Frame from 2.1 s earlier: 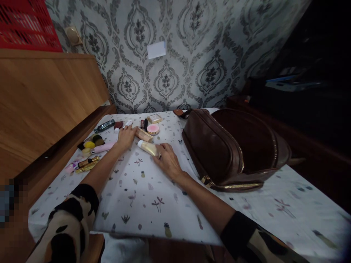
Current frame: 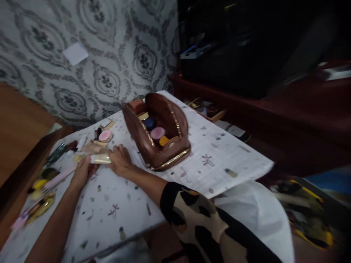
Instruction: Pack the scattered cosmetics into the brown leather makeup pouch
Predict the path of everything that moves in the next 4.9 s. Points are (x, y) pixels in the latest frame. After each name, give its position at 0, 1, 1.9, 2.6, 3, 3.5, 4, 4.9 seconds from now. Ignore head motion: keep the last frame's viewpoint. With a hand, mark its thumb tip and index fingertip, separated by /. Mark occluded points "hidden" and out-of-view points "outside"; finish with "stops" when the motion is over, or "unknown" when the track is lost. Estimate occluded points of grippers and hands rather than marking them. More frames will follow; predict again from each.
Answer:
pale gold tube with white cap: (101, 159) (102, 162) (96, 163) (96, 168) (99, 165) (93, 165) (91, 166) (94, 161)
right hand: (106, 163)/(108, 156) (109, 164)/(107, 158) (98, 161)/(104, 158) (88, 163)/(100, 166) (101, 154)/(102, 162) (91, 162)/(97, 163) (85, 173)/(97, 168) (97, 148)/(109, 155)

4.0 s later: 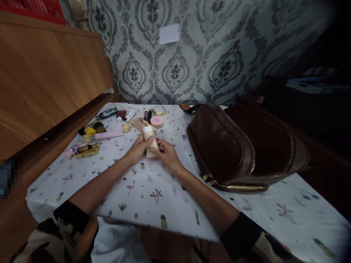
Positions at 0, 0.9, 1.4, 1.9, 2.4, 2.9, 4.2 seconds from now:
left hand: (155, 136)/(154, 135) (155, 139)/(151, 136) (148, 130)/(143, 137) (148, 131)/(144, 136) (148, 131)/(144, 135) (151, 135)/(147, 135) (149, 129)/(152, 134)
right hand: (149, 147)/(152, 147) (167, 130)/(168, 141) (159, 138)/(160, 136) (161, 135)/(163, 137) (161, 135)/(162, 138) (165, 130)/(164, 142) (148, 151)/(153, 145)

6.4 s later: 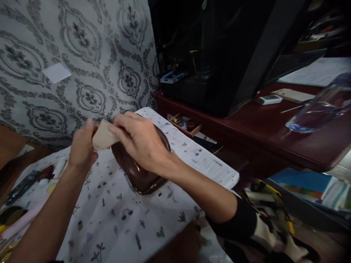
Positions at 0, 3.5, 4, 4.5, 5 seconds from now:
pale gold tube with white cap: (104, 136) (124, 133) (124, 133) hidden hidden
right hand: (110, 127)/(113, 137) (85, 203)/(86, 204) (103, 182)/(100, 177) (99, 182)/(94, 179) (98, 184)/(94, 182)

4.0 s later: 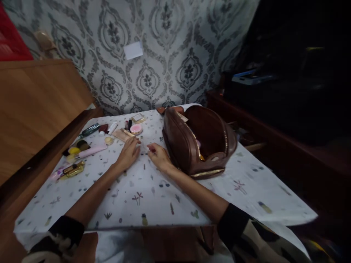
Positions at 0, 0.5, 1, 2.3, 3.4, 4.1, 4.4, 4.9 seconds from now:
small round yellow jar: (109, 140) (109, 140) (109, 140) (109, 140) (109, 140) (109, 140) (105, 141) (98, 145)
left hand: (139, 147)/(142, 143) (128, 143)/(130, 140) (126, 144)/(127, 139) (143, 136)/(141, 125) (134, 128)/(135, 129) (105, 129)/(100, 126) (104, 138)/(100, 133) (109, 134)/(107, 135)
right hand: (148, 152)/(145, 147) (143, 151)/(139, 147) (142, 151)/(139, 149) (148, 143)/(150, 140) (146, 145)/(148, 139) (145, 146)/(147, 140) stops

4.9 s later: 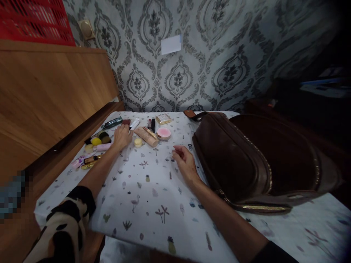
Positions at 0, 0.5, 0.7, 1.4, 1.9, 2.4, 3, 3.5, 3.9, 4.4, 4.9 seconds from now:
dark red bottle with white cap: (126, 123) (128, 128) (128, 128) (129, 139) (129, 145) (133, 153) (133, 156) (135, 170) (136, 173) (147, 189) (158, 165)
left hand: (132, 131)/(129, 131) (129, 132)/(126, 128) (126, 128)/(126, 127) (128, 131)/(126, 133) (131, 137)/(124, 141) (133, 142)/(131, 147) (139, 141)/(138, 139) (139, 149)/(130, 156) (139, 155)/(133, 159) (152, 183)/(147, 182) (161, 149)/(158, 154)
right hand: (173, 152)/(173, 148) (173, 153)/(172, 148) (172, 153)/(172, 148) (173, 154)/(169, 151) (172, 155)/(169, 151) (172, 155)/(169, 152) (172, 155)/(169, 152) (172, 156)/(167, 154) (171, 156)/(166, 155) (170, 158)/(165, 157) (161, 160)/(160, 154)

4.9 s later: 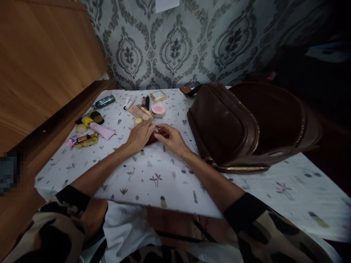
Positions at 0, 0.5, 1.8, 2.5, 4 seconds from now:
left hand: (155, 123)/(153, 130) (157, 138)/(159, 127) (147, 123)/(147, 132) (149, 124)/(146, 134) (157, 139)/(156, 125)
right hand: (155, 133)/(154, 129) (157, 131)/(160, 131) (152, 137)/(155, 130) (159, 129)/(160, 131) (161, 124)/(165, 128)

